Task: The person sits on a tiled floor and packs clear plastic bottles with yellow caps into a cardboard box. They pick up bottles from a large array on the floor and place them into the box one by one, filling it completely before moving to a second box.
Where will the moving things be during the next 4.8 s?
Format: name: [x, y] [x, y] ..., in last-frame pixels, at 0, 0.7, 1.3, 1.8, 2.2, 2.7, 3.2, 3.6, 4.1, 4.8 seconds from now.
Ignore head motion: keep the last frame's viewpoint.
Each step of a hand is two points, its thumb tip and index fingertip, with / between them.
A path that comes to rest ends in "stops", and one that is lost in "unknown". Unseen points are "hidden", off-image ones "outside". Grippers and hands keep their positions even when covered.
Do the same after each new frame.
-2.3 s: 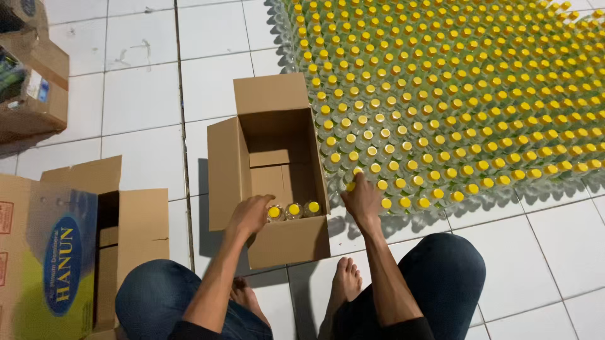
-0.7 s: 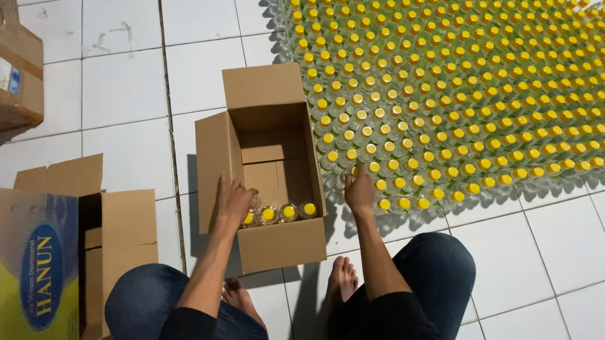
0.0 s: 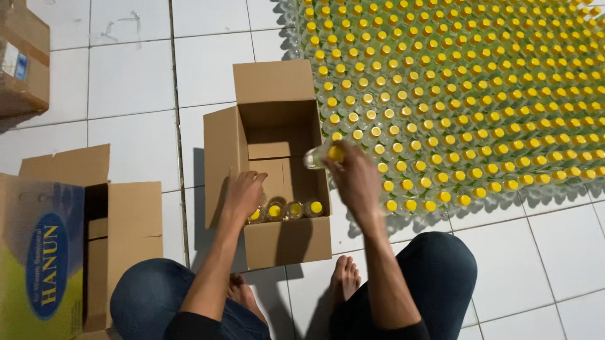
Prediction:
clear bottle with yellow cap: [325, 156] [273, 190] [275, 188] [277, 188] [275, 189] hidden hidden hidden hidden hidden
clear bottle with yellow cap: [341, 155] [341, 155] [341, 155] [339, 168] [347, 151] [295, 188] stops
clear bottle with yellow cap: [360, 154] [360, 154] [360, 154] [360, 154] [360, 154] [360, 154] [360, 154] [360, 154] [360, 159] [314, 186]
left hand: [259, 190]/[266, 176] [253, 198]/[262, 190] [257, 197]/[275, 182] [264, 197]/[277, 180] [273, 195]/[279, 181] [269, 203]/[281, 186] [279, 193]/[290, 178] [276, 200]/[294, 185] [276, 206]/[293, 185] [279, 206]/[294, 186]
right hand: [324, 161]/[333, 147] [272, 198]/[273, 186] [299, 170]/[298, 165] [335, 167]/[343, 162] [339, 148]/[350, 145] [292, 193]/[297, 182] [288, 194]/[295, 179] [351, 155]/[357, 140] [353, 160]/[362, 155] [315, 186]/[315, 183]

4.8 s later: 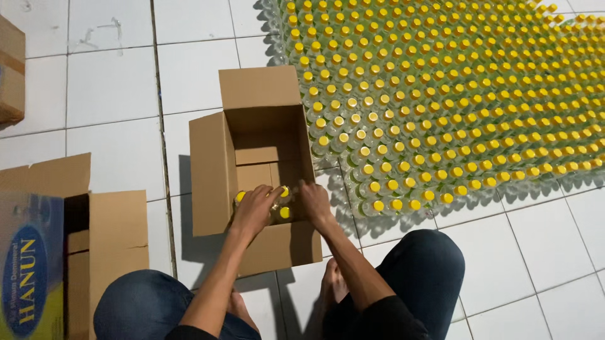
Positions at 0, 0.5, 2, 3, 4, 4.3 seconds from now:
clear bottle with yellow cap: [377, 206] [377, 206] [248, 177] stops
clear bottle with yellow cap: [374, 187] [374, 187] [374, 187] [370, 182] [263, 174] [263, 172]
left hand: [267, 212]/[281, 192] [268, 215]/[284, 191] [253, 190]/[249, 166] [241, 180]/[246, 169] [244, 187]/[256, 170] [244, 189]/[258, 168]
right hand: [302, 191]/[302, 188] [310, 183]/[306, 171] [313, 176]/[318, 153] [361, 184]/[373, 180] [261, 181]/[262, 171] [260, 177]/[263, 166]

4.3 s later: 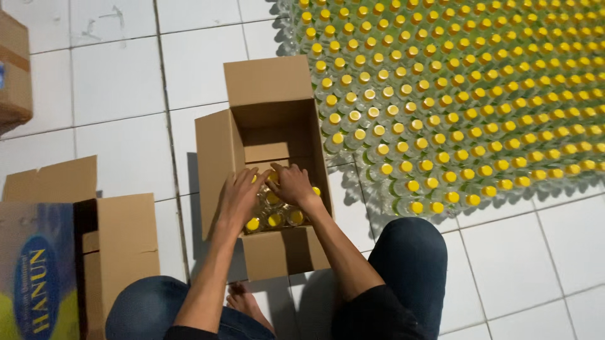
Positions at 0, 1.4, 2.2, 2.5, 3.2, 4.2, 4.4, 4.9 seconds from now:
clear bottle with yellow cap: [386, 170] [300, 164] [294, 173] stops
clear bottle with yellow cap: [337, 140] [337, 140] [340, 152] [341, 157] [305, 146] [313, 170] stops
clear bottle with yellow cap: [358, 136] [358, 136] [358, 136] [358, 136] [358, 136] [358, 136] [358, 136] [352, 116]
right hand: [271, 182]/[273, 169] [303, 170]/[303, 154] [328, 143]/[331, 128] [333, 161]/[341, 151] [310, 150]/[309, 135] [358, 139]/[367, 136] [354, 145]/[364, 141] [342, 124]/[357, 116]

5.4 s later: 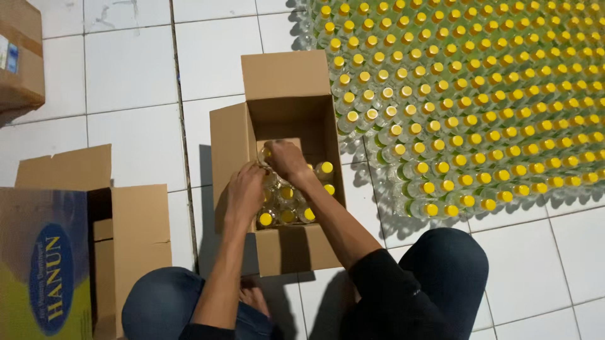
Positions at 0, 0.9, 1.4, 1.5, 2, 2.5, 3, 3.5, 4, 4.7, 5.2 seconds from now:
clear bottle with yellow cap: [399, 150] [399, 150] [399, 150] [399, 151] [399, 152] [356, 111] [286, 152] stops
clear bottle with yellow cap: [431, 211] [431, 211] [431, 211] [431, 211] [431, 211] [431, 211] [431, 211] [431, 211] [434, 210] [403, 183] [309, 147]
left hand: [258, 185]/[267, 175] [257, 184]/[261, 185] [259, 184]/[270, 172] [259, 186]/[270, 173] [258, 185]/[270, 173] [257, 186]/[268, 172] [260, 197]/[270, 174] [256, 189]/[267, 174] [263, 188]/[272, 173] [263, 195]/[272, 176] [260, 194]/[272, 176]
right hand: [266, 158]/[266, 148] [263, 161]/[263, 154] [318, 127]/[313, 117] [370, 133]/[374, 130] [387, 155]/[396, 148] [353, 114]/[363, 100] [288, 162]/[287, 151] [293, 155]/[283, 140] [421, 209]/[436, 205] [397, 190]/[405, 178] [311, 148]/[312, 138]

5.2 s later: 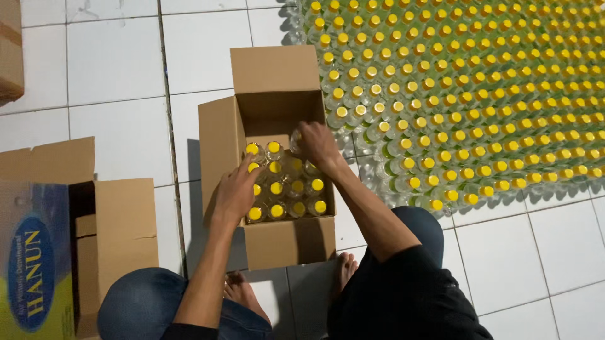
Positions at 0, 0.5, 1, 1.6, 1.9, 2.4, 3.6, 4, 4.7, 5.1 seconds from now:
clear bottle with yellow cap: [414, 183] [414, 183] [414, 183] [413, 183] [387, 157] [312, 127] [317, 143] stops
clear bottle with yellow cap: [409, 163] [409, 163] [409, 163] [409, 163] [409, 163] [409, 163] [404, 166] [396, 157] [311, 127] [313, 129]
right hand: [301, 142]/[302, 132] [299, 146]/[295, 139] [313, 136]/[311, 127] [399, 185]/[409, 182] [381, 164]/[390, 155] [319, 131]/[315, 117] [396, 168]/[405, 164] [391, 163]/[399, 157] [315, 125]/[312, 118] [316, 129]/[315, 132]

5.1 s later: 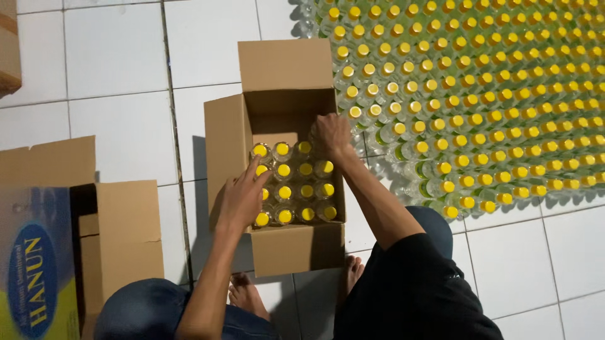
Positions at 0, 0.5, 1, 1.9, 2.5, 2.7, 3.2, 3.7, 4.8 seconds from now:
clear bottle with yellow cap: [421, 147] [416, 147] [412, 147] [302, 129] stops
clear bottle with yellow cap: [419, 127] [419, 127] [419, 127] [419, 127] [419, 127] [419, 127] [421, 129] [347, 103] [281, 127]
right hand: [324, 128]/[323, 131] [411, 137]/[420, 136] [401, 147]/[410, 144] [304, 132]/[300, 125] [371, 117]/[374, 112] [422, 127]/[420, 119] [404, 140]/[418, 130] [356, 98]/[360, 84] [362, 99]/[370, 97]

